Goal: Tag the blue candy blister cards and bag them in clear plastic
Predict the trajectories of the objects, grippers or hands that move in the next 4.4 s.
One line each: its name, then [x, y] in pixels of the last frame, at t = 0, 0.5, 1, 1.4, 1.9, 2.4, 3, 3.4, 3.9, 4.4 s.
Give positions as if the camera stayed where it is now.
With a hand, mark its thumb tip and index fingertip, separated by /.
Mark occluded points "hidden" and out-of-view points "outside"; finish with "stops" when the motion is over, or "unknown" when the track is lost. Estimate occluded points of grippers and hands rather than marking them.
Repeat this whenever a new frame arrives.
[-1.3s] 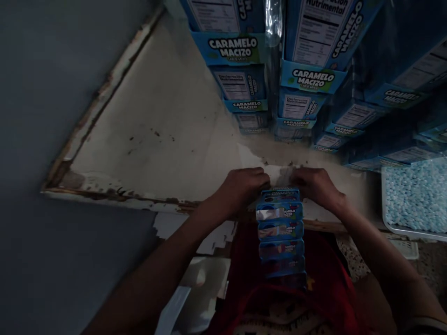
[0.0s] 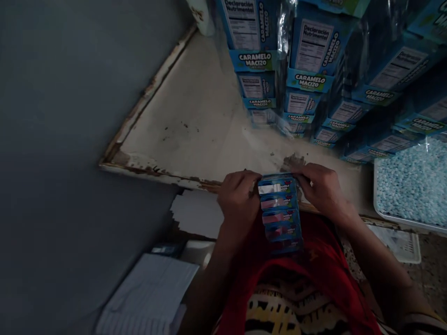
blue tray of candy packs: [280, 213] [279, 215] [279, 213] [274, 213] [272, 213] [267, 213] [271, 214] [274, 213] [293, 216] [294, 211]
clear plastic bag: [272, 149] [269, 147] [265, 145] [261, 148] [247, 151] [243, 147] [257, 158] [265, 161] [294, 184] [297, 195]
left hand: [252, 184]/[260, 179] [250, 182]/[256, 183] [248, 194]/[251, 196] [250, 191]/[248, 192] [263, 205]/[254, 204] [258, 206]/[250, 204] [263, 207]/[251, 202] [263, 208]/[257, 205] [278, 230]/[278, 233] unknown
right hand: [297, 174]/[289, 176] [298, 179]/[290, 178] [297, 200]/[288, 192] [289, 210]/[281, 204] [291, 192]/[288, 182] [284, 190]/[281, 183] [296, 185]/[292, 180] [301, 199]/[298, 199] [316, 231]/[313, 230] [318, 245]/[311, 236]

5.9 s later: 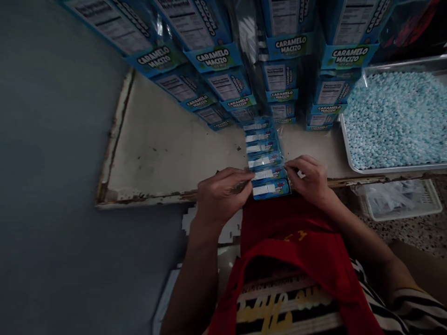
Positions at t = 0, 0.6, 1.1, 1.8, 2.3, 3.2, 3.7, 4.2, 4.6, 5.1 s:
blue tray of candy packs: [265, 160] [269, 162] [256, 165] [254, 161] [248, 163] [256, 160] [259, 162] [261, 164] [260, 163] [257, 168]
clear plastic bag: [263, 147] [268, 152] [257, 161] [256, 163] [249, 164] [258, 162] [260, 164] [263, 168] [262, 167] [259, 172]
left hand: [251, 179]/[256, 175] [274, 206]/[247, 175] [262, 203]/[252, 196] [247, 210]/[244, 207] [251, 206]/[252, 201] [253, 204]/[247, 201] [260, 207]/[260, 214] [264, 208]/[251, 207] [257, 209]/[249, 212] [253, 208]/[256, 207]
right hand: [287, 165]/[283, 169] [288, 198]/[290, 165] [278, 195]/[282, 193] [297, 200]/[292, 190] [270, 196]/[257, 192] [280, 212]/[271, 205] [292, 196]/[291, 198] [286, 203]/[300, 189] [301, 195]/[297, 189] [298, 194]/[297, 192]

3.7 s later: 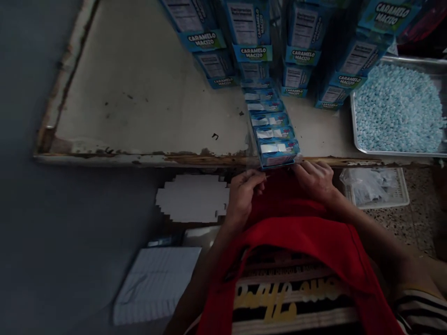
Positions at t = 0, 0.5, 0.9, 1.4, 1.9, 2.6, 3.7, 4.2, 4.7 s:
clear plastic bag: [271, 129] [273, 134] [272, 134] [273, 132] [274, 129] [280, 136] [274, 138] [272, 137] [271, 135]
left hand: [264, 175]/[263, 183] [267, 178]/[254, 176] [260, 178]/[251, 179] [264, 170]/[270, 166] [278, 169]/[283, 163] [252, 178]/[237, 165] [245, 79]/[243, 95] [232, 68]/[253, 85] [240, 65]/[245, 84]
right hand: [298, 168]/[295, 173] [291, 175]/[306, 162] [305, 169]/[302, 163] [305, 166]/[305, 163] [301, 165]/[302, 161] [323, 170]/[325, 150] unknown

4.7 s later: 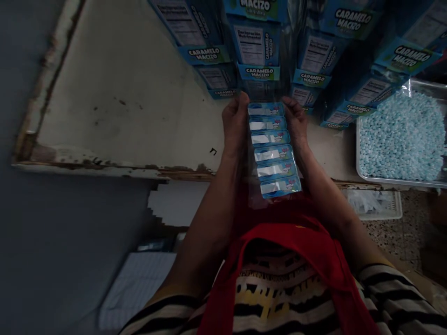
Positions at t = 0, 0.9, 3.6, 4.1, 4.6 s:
blue tray of candy packs: [273, 150] [284, 162] [106, 287] [91, 299] hidden
clear plastic bag: [272, 154] [284, 168] [112, 287] [102, 292] hidden
left hand: [245, 86]/[249, 101] [278, 197]/[294, 195] [115, 284]/[127, 268] [97, 290]/[109, 283] [153, 227]/[152, 221]
right hand: [283, 97]/[281, 102] [304, 190]/[301, 191] [110, 261]/[126, 230] [213, 222]/[223, 207] [272, 216]/[271, 210]

